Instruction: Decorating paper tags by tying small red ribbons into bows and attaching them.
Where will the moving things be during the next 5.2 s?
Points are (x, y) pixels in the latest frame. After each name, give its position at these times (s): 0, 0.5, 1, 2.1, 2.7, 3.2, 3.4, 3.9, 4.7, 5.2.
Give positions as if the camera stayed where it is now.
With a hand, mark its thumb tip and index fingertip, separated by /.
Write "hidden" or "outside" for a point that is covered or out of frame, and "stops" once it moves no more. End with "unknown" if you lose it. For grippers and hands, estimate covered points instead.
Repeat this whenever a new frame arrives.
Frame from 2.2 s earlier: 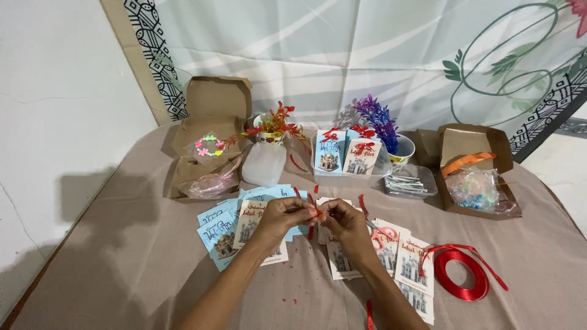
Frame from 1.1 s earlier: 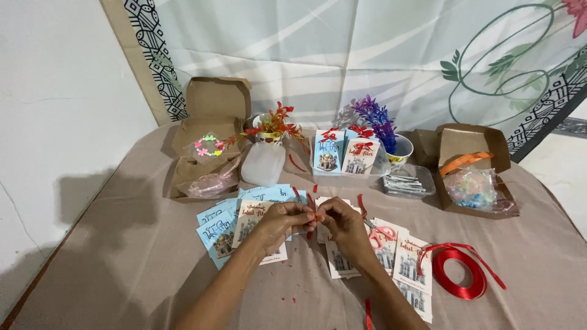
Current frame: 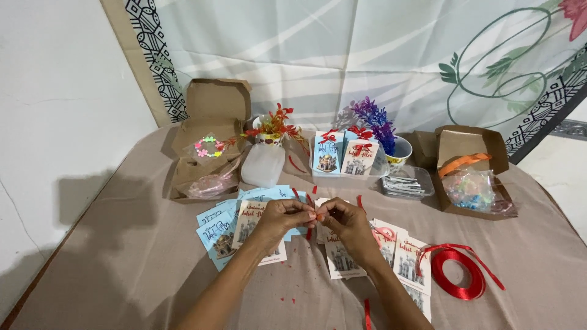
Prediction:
left hand: (315, 214)/(314, 210) (318, 219)/(317, 212) (315, 219)/(317, 216) (316, 214)/(322, 214) (311, 211)/(312, 200) (299, 200)/(304, 204) (290, 192)/(290, 199) (291, 192)/(295, 194) (318, 210)/(320, 207) (320, 211)/(319, 209)
right hand: (316, 216)/(316, 217) (317, 223)/(316, 217) (324, 219)/(319, 216) (322, 220)/(321, 216) (327, 213)/(324, 209) (338, 215)/(334, 218) (331, 216)/(330, 220) (334, 203)/(336, 209) (324, 205)/(322, 204) (325, 205)/(324, 201)

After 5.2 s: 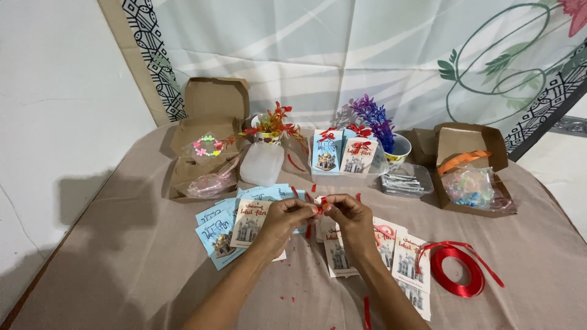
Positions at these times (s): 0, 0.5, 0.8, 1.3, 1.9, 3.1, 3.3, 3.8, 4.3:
short red ribbon piece: (321, 204) (321, 204) (329, 216) (321, 203) (319, 201) (314, 210) (314, 205) (310, 207) (317, 204)
left hand: (319, 210)/(318, 207) (313, 207)/(309, 204) (321, 233)/(320, 227) (313, 204)/(316, 203) (296, 191)/(304, 200) (312, 208)/(314, 214) (304, 198)/(308, 205) (293, 194)/(296, 198) (316, 202)/(315, 201)
right hand: (324, 203)/(323, 200) (331, 202)/(331, 197) (344, 198)/(345, 194) (333, 201)/(333, 197) (333, 203)/(335, 198) (324, 215)/(320, 209) (323, 215)/(322, 213) (319, 212)/(319, 219) (325, 203)/(322, 204)

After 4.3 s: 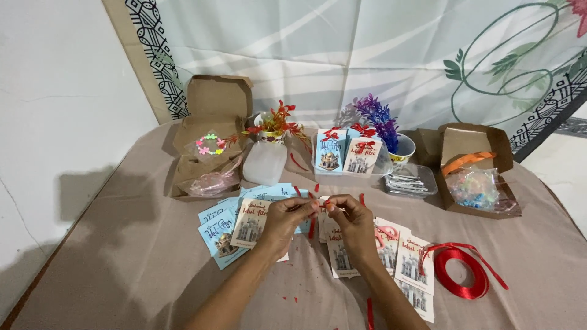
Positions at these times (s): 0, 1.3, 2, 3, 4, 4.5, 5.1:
left hand: (319, 202)/(318, 201) (319, 209)/(317, 202) (320, 214)/(320, 204) (318, 211)/(318, 207) (320, 212)/(319, 205) stops
right hand: (328, 203)/(325, 205) (322, 209)/(320, 207) (321, 216)/(320, 205) (318, 212)/(317, 210) (329, 205)/(323, 201) (318, 213)/(318, 207) (324, 207)/(321, 203)

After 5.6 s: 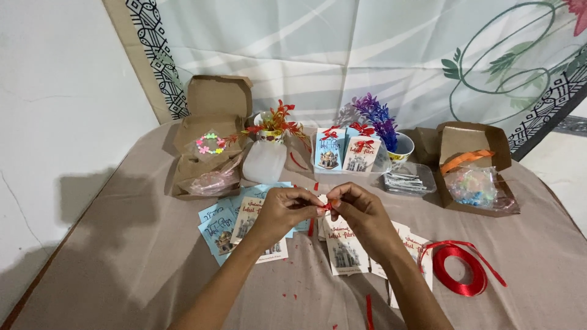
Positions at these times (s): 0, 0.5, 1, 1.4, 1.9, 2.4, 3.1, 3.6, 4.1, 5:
short red ribbon piece: (327, 206) (332, 200) (337, 206) (338, 205) (339, 205) (337, 205) (335, 202) (334, 200) (337, 199) (339, 199)
left hand: (324, 211)/(323, 204) (328, 205)/(327, 198) (335, 212)/(336, 205) (334, 209)/(337, 208) (339, 210)/(337, 205) (332, 206)/(331, 203) (330, 203)/(328, 199) stops
right hand: (334, 203)/(329, 198) (340, 203)/(336, 185) (343, 204)/(336, 197) (341, 205)/(337, 200) (342, 206)/(341, 203) (345, 204)/(344, 194) (334, 207)/(331, 203) (336, 205)/(334, 201) (345, 199)/(339, 197) (348, 205)/(345, 204)

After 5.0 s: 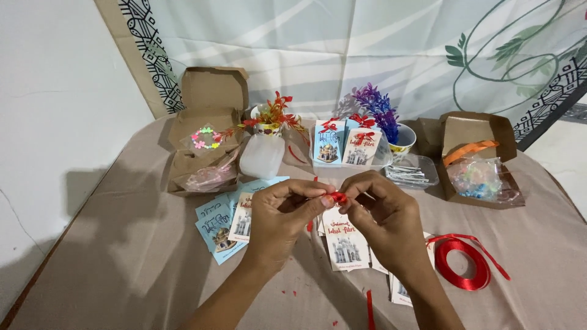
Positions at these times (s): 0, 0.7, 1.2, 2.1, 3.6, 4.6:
short red ribbon piece: (337, 197) (339, 201) (342, 204) (343, 206) (343, 212) (347, 210)
left hand: (331, 201)/(326, 194) (327, 204)/(321, 197) (332, 207)/(326, 204) (337, 225)/(332, 193) (336, 215)/(336, 208) (337, 218)/(336, 209)
right hand: (346, 203)/(343, 202) (349, 208)/(346, 211) (363, 206)/(356, 196) (354, 212)/(355, 202) (351, 216)/(353, 216) (361, 214)/(356, 208)

